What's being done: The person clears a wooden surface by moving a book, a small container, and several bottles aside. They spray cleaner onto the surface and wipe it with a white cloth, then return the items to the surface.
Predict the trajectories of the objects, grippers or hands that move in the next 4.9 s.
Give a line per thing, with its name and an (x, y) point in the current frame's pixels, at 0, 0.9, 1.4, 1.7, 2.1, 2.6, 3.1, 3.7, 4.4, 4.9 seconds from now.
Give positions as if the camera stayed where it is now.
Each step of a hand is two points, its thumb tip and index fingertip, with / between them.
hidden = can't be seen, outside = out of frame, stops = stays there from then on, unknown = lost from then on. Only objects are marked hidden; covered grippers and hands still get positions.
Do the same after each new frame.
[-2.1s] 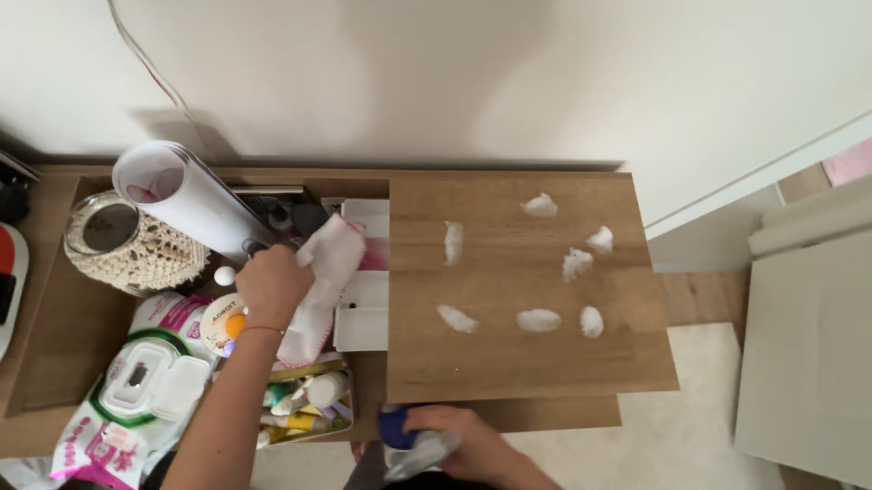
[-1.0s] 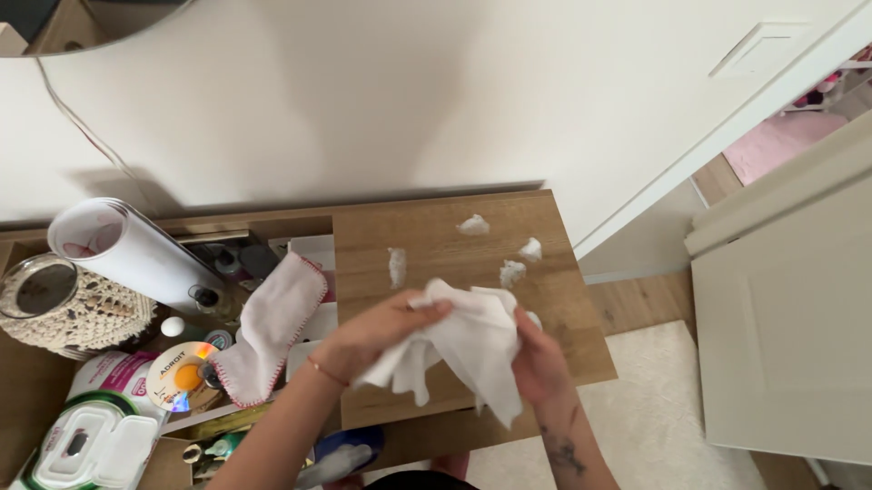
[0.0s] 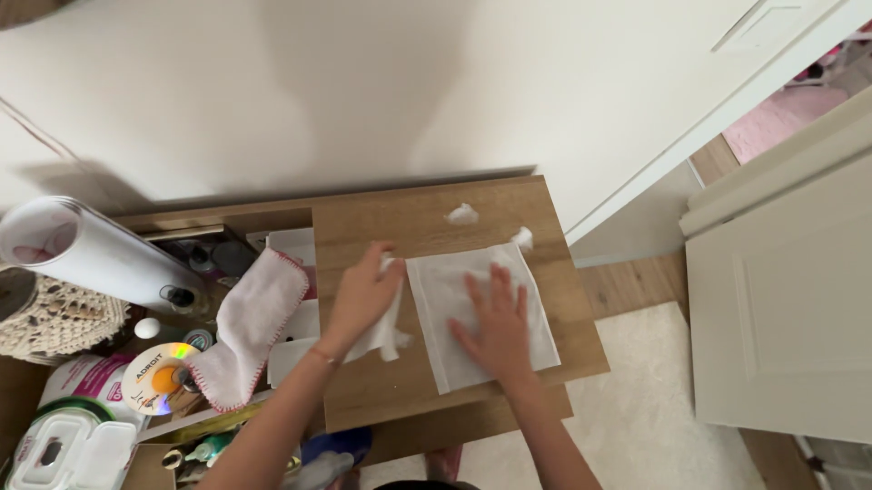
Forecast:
white paper wipe: (480, 316) (469, 234) (533, 236) (510, 229) (376, 235) (356, 301) (479, 345) (556, 339) (360, 394) (497, 336)
white paper wipe: (381, 327) (321, 363) (320, 373) (309, 387) (279, 397) (255, 401) (283, 393) (297, 395) (241, 389) (290, 376)
left hand: (404, 264)/(396, 247) (331, 302)/(344, 299) (339, 313)/(354, 314) (325, 329)/(345, 330) (295, 338)/(316, 338) (276, 341)/(297, 341) (304, 337)/(323, 342) (319, 334)/(338, 344) (244, 310)/(286, 347) (328, 316)/(344, 322)
right hand: (455, 323)/(469, 279) (447, 222)/(444, 188) (506, 232)/(501, 213) (493, 201)/(495, 195) (341, 222)/(333, 203) (330, 322)/(304, 318) (468, 365)/(450, 370) (534, 330)/(521, 307) (377, 384)/(356, 377) (514, 317)/(511, 300)

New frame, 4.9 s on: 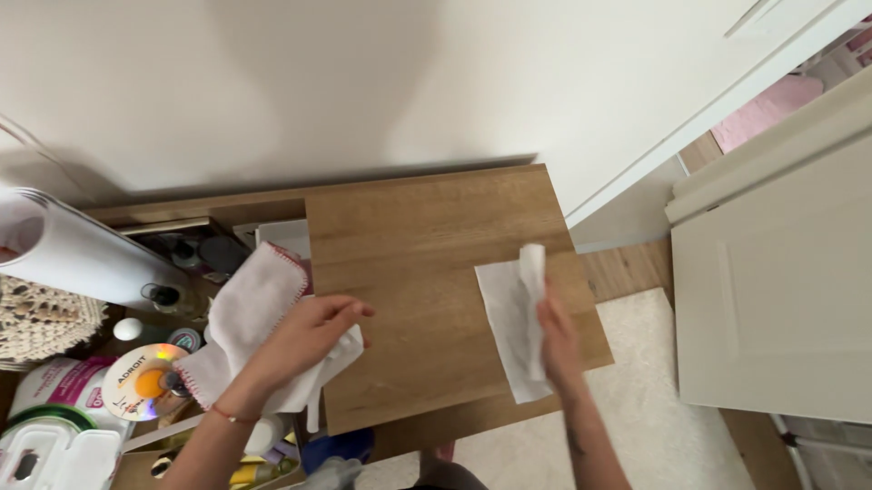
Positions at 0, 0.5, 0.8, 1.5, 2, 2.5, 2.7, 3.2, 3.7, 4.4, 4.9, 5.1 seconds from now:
white paper wipe: (518, 324) (585, 291) (422, 303) (598, 297) (539, 326) (467, 305) (375, 357) (520, 315) (519, 225) (550, 233) (482, 210) (541, 210)
white paper wipe: (320, 370) (338, 377) (361, 360) (394, 353) (378, 322) (315, 261) (269, 322) (362, 274) (386, 259) (347, 236) (358, 228) (333, 227)
left hand: (356, 309)/(371, 314) (355, 312)/(372, 329) (372, 306)/(392, 321) (421, 288)/(428, 305) (376, 311)/(383, 275) (299, 313)/(297, 249) (235, 298)/(245, 306) (380, 337)/(391, 280) (423, 265)/(399, 224) (376, 228)/(352, 197) (380, 217)/(378, 186) (353, 219)/(340, 186)
right hand: (536, 305)/(530, 288) (563, 303)/(571, 273) (413, 331)/(407, 307) (581, 314)/(582, 287) (547, 361)/(533, 335) (457, 334)/(445, 309) (378, 381)/(342, 377) (536, 332)/(510, 315) (494, 232)/(500, 213) (519, 224)/(532, 211) (463, 207)/(455, 186) (518, 208)/(525, 190)

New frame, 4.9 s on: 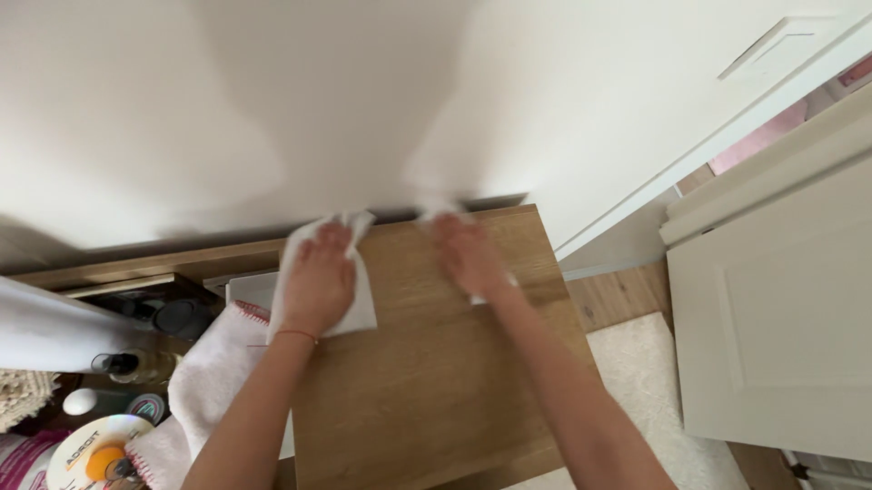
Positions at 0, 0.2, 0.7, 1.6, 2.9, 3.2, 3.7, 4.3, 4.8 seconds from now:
white paper wipe: (463, 248) (526, 245) (455, 381) (509, 242) (537, 354) (537, 266) (449, 252) (556, 265) (560, 451)
white paper wipe: (327, 275) (299, 276) (355, 426) (326, 279) (369, 438) (324, 341) (376, 282) (343, 348) (451, 453)
left hand: (350, 263)/(348, 227) (321, 266)/(306, 229) (390, 467)/(415, 419) (358, 262)/(336, 227) (403, 412)/(361, 375) (328, 315)/(285, 302) (395, 266)/(383, 236) (355, 326)/(323, 297) (482, 459)/(481, 413)
right hand: (442, 246)/(434, 222) (502, 245)/(510, 224) (443, 424)/(448, 379) (479, 248)/(485, 222) (534, 389)/(515, 359) (512, 271)/(515, 241) (426, 257)/(420, 235) (534, 273)/(535, 241) (530, 471)/(498, 462)

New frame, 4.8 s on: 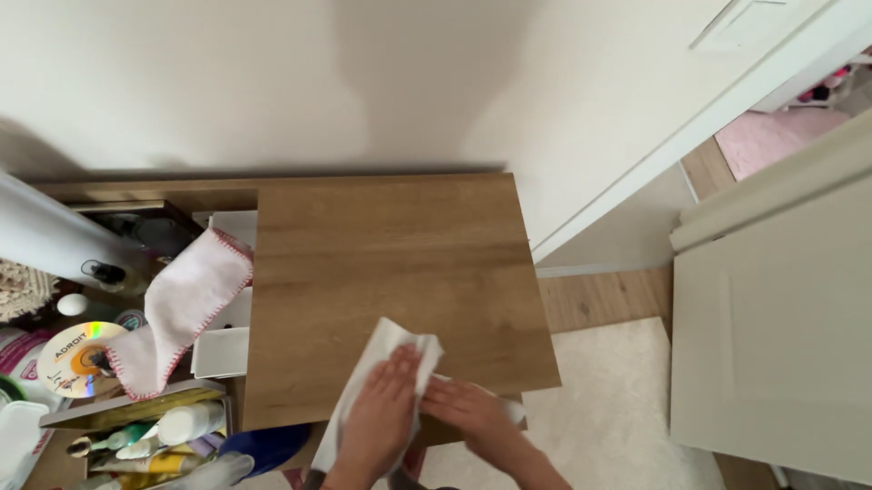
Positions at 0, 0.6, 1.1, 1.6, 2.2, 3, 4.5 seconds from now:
white paper wipe: (484, 403) (527, 355) (391, 390) (503, 238) (410, 215) (487, 326) hidden
white paper wipe: (383, 392) (346, 391) (280, 357) (291, 229) (340, 213) (363, 316) hidden
left hand: (411, 403)/(418, 360) (369, 387)/(365, 345) (304, 340)/(276, 306) (312, 210)/(290, 185) (371, 197)/(370, 168) (378, 300)/(369, 281) unknown
right hand: (452, 417)/(423, 403) (532, 401)/(513, 358) (407, 412)/(370, 394) (478, 223)/(500, 202) (380, 199)/(378, 183) (470, 358)/(472, 332) (228, 375)/(211, 358)

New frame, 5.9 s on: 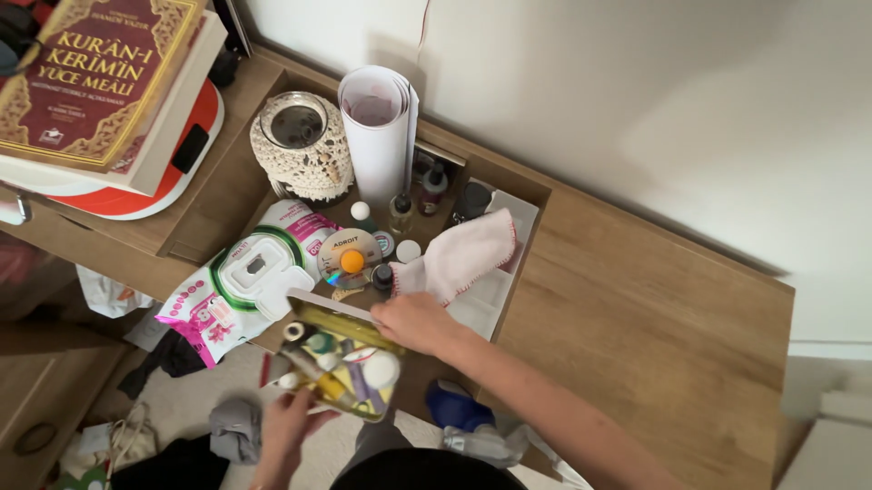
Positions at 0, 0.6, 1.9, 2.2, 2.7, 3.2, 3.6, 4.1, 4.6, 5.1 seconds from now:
open tin box of small bottles and tubes: (338, 362) (395, 273) (778, 315) (778, 313) (785, 314) (805, 327) (801, 311) stops
white cloth with pink stitched edge: (456, 259) (456, 259) (456, 259) (456, 259) (456, 259) (456, 259) (456, 259) (466, 269) (632, 443) (598, 374)
left hand: (310, 392)/(317, 396) (361, 315)/(366, 322) (768, 345)/(736, 343) (767, 344)/(740, 345) (762, 345)/(737, 348) (795, 378)/(789, 373) (637, 299)/(654, 288) (489, 312)/(494, 294) (769, 420)/(793, 417) (661, 394)/(680, 349)
right hand: (383, 321)/(393, 320) (541, 243)/(542, 234) outside outside outside outside (786, 362)/(786, 342) (539, 260)/(542, 260) outside (645, 386)/(692, 348)

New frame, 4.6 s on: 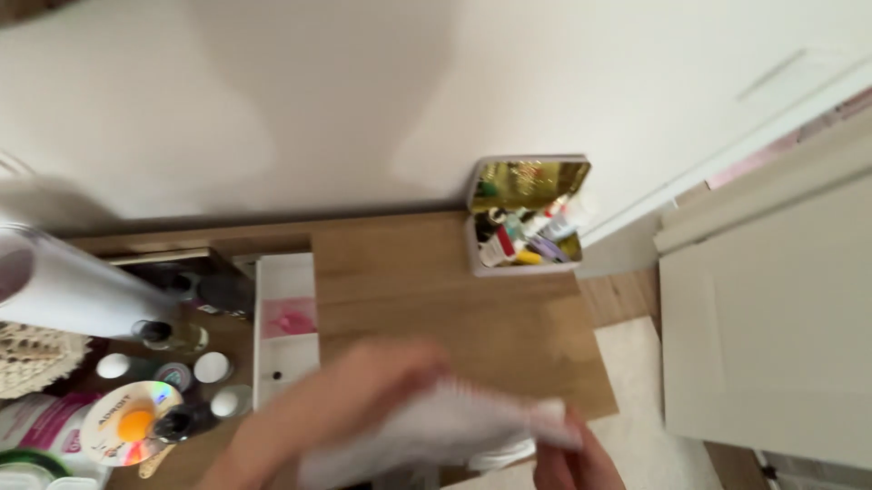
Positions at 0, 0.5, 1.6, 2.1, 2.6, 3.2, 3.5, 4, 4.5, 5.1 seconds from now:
white cloth with pink stitched edge: (436, 429) (418, 365) (495, 364) (539, 384) (411, 327) (401, 336) (409, 389) (485, 344) (470, 358) outside
left hand: (418, 390)/(440, 374) (428, 375)/(424, 325) (494, 402)/(499, 331) (527, 438)/(552, 385) (412, 360)/(408, 300) (381, 363)/(393, 324) (401, 334)/(376, 347) (494, 281)/(471, 247) (476, 304)/(437, 301) outside
right hand: (552, 424)/(542, 406) (421, 372)/(437, 317) (504, 354)/(500, 320) (543, 405)/(567, 376) (420, 319)/(424, 277) (414, 337)/(400, 308) (554, 302)/(570, 292) (560, 277)/(576, 247) (574, 305)/(592, 271) (444, 366)/(437, 355)

